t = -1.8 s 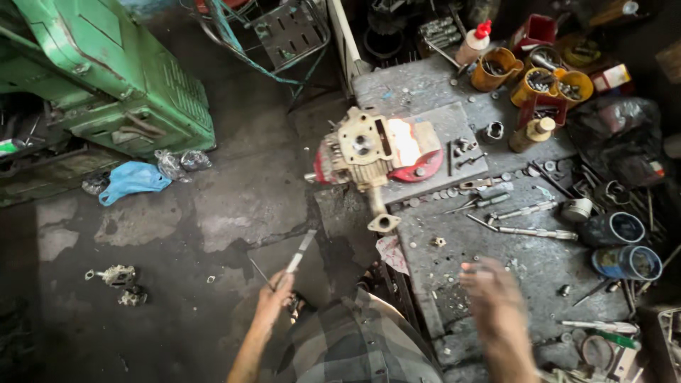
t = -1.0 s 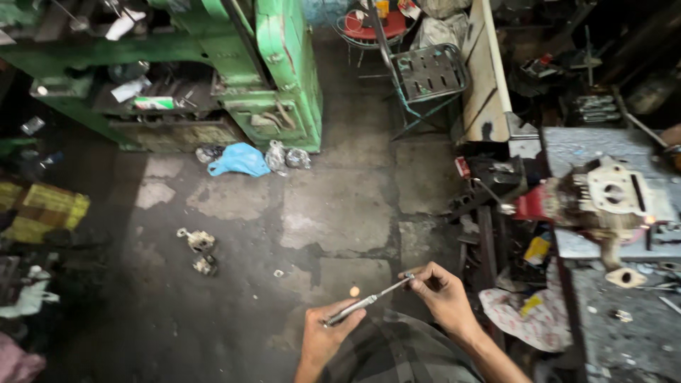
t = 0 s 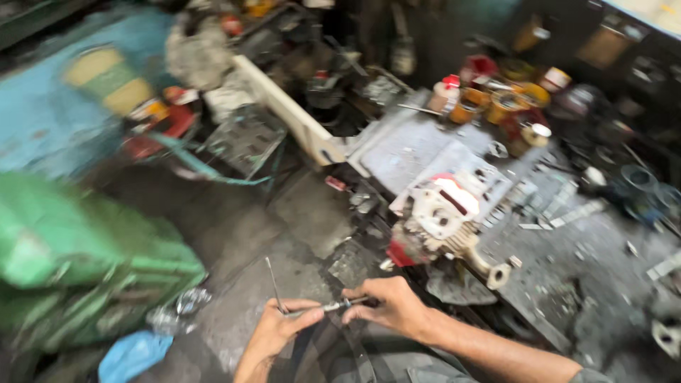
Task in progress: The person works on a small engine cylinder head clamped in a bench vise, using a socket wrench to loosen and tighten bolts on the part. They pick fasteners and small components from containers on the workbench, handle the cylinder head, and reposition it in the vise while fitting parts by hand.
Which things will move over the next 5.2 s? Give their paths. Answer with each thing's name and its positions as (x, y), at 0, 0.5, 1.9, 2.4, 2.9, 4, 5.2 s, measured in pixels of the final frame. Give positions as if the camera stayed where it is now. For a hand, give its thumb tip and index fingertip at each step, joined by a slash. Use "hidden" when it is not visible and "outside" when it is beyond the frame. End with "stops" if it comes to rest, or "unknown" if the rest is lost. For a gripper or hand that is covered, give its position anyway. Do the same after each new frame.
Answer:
T-handle metal wrench tool: (325, 309) (368, 251) (351, 319) outside outside (575, 360) (465, 238)
left hand: (319, 316)/(320, 311) (361, 261)/(363, 258) (346, 292)/(356, 297) (379, 355)/(387, 357) outside outside/(541, 371) (422, 230)/(416, 213)
right hand: (351, 317)/(349, 294) (388, 276)/(391, 280) (359, 370)/(327, 363) outside outside (504, 374)/(560, 345) (491, 284)/(464, 264)

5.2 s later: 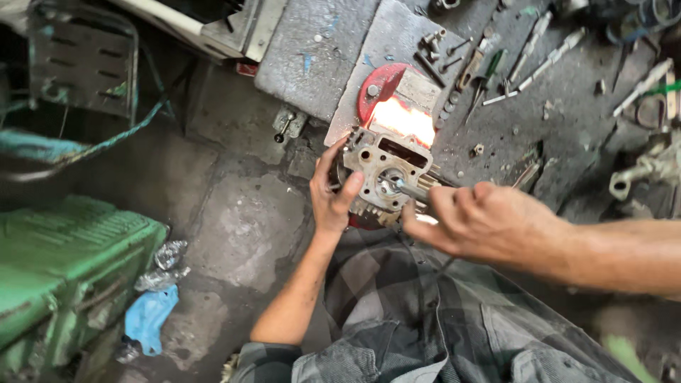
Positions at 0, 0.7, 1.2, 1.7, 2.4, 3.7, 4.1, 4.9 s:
T-handle metal wrench tool: (417, 193) (424, 226) (433, 202) (435, 225) (445, 192) (439, 195) (454, 242) (447, 211)
left hand: (359, 176)/(345, 140) (368, 172)/(353, 135) (388, 207)/(381, 205) (442, 261)/(417, 242) (507, 122)/(447, 132) (468, 250)/(437, 257) (453, 290)/(426, 245) (455, 257)/(423, 274)
right hand: (454, 221)/(419, 205) (443, 232)/(417, 196) (500, 163)/(494, 109) (446, 196)/(409, 157) (480, 183)/(464, 146) (477, 200)/(433, 166) (468, 208)/(430, 164) (469, 202)/(421, 173)

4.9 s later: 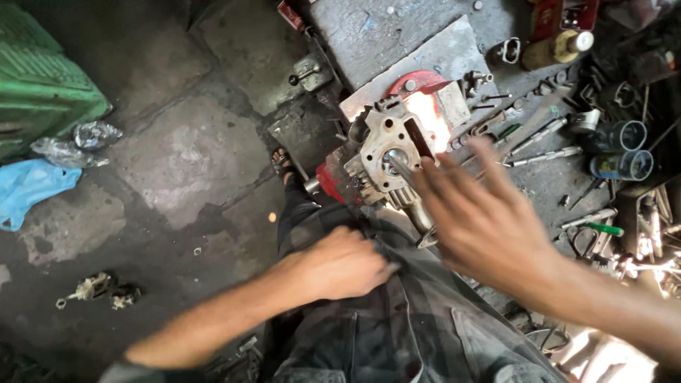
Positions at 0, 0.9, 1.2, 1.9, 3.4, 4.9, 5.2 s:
T-handle metal wrench tool: (424, 218) (415, 242) (430, 193) (415, 239) hidden (418, 228) (406, 251)
left hand: (404, 264)/(366, 267) (383, 276)/(374, 237) (510, 154)/(523, 95) (406, 267)/(385, 260) (502, 157)/(506, 133) (397, 263)/(390, 256) (393, 280)/(380, 248)
right hand: (452, 215)/(431, 165) (449, 215)/(431, 161) (434, 221)/(439, 186) (444, 205)/(419, 162) (444, 224)/(447, 191) (467, 205)/(416, 165) (434, 207)/(420, 162)

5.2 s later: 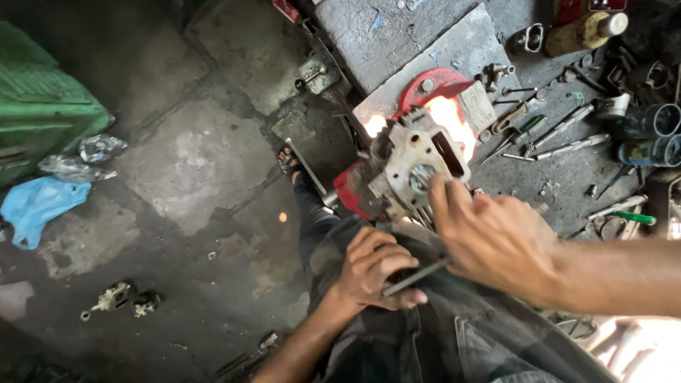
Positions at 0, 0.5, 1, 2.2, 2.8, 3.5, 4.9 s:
T-handle metal wrench tool: (434, 264) (471, 214) (437, 247) (443, 248) (485, 202) (451, 234) (462, 211)
left hand: (423, 296)/(407, 262) (572, 195)/(543, 180) (419, 274)/(393, 269) (439, 271)/(425, 254) (580, 176)/(558, 150) (465, 276)/(449, 260) (478, 249)/(440, 250)
right hand: (462, 218)/(444, 170) (488, 223)/(451, 194) (464, 219)/(449, 170) (461, 210)/(445, 167) (490, 210)/(455, 180) (494, 217)/(460, 170) (528, 230)/(527, 178)

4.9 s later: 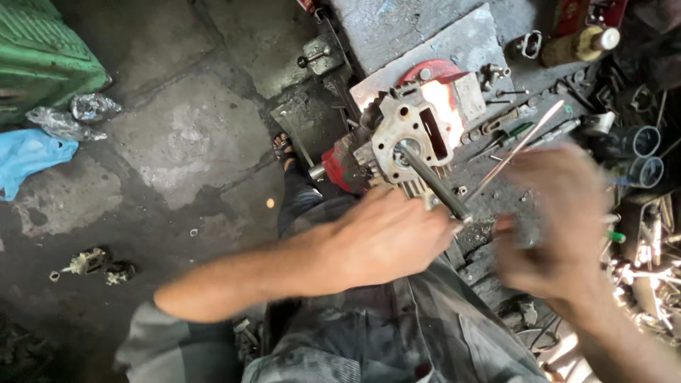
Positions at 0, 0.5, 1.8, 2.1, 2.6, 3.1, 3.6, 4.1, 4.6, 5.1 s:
T-handle metal wrench tool: (442, 194) (412, 237) hidden (439, 186) (420, 174) (434, 182) (441, 189) (412, 225) (447, 193) (538, 283)
left hand: (452, 230)/(417, 231) (392, 269)/(401, 217) (483, 194)/(511, 124) (557, 172)/(521, 154) (406, 267)/(395, 246) (578, 163)/(585, 85) (443, 238)/(396, 237) (410, 259)/(417, 197) (529, 185)/(510, 180) (234, 128)/(221, 117)
right hand: (501, 213)/(504, 159) (450, 233)/(447, 187) (448, 218)/(440, 195) (462, 199)/(466, 171) (438, 210)/(423, 179) (463, 199)/(453, 179) (511, 198)/(541, 153) (445, 237)/(424, 192) (485, 204)/(473, 198) (553, 278)/(545, 281)

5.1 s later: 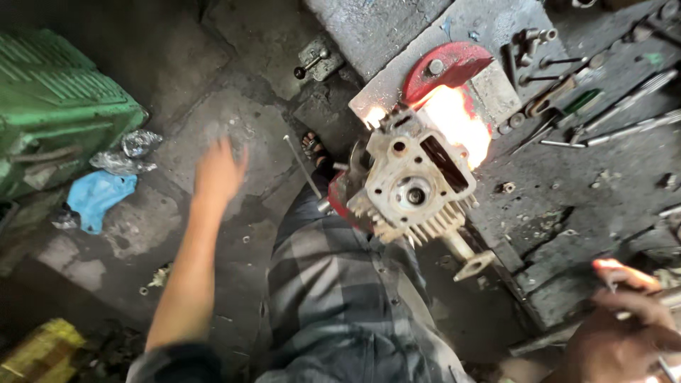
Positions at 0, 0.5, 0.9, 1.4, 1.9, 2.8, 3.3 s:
T-handle metal wrench tool: (623, 309) (601, 268) (587, 240) (641, 250) outside stops
small dark engine valve: (562, 61) (562, 61) (562, 61) (562, 61) (521, 89) (419, 158) (411, 176)
left hand: (246, 153)/(232, 143) (239, 241)/(239, 242) (248, 213)/(247, 210) (289, 203)/(287, 198) (305, 210)/(297, 209) (363, 119)/(363, 81) (368, 126)/(367, 85)
right hand: (645, 297)/(634, 299) (578, 280)/(567, 294) (567, 266)/(566, 264) (562, 219)/(606, 217) (567, 46)/(581, 26) (419, 143)/(452, 152) (427, 184)/(428, 180)

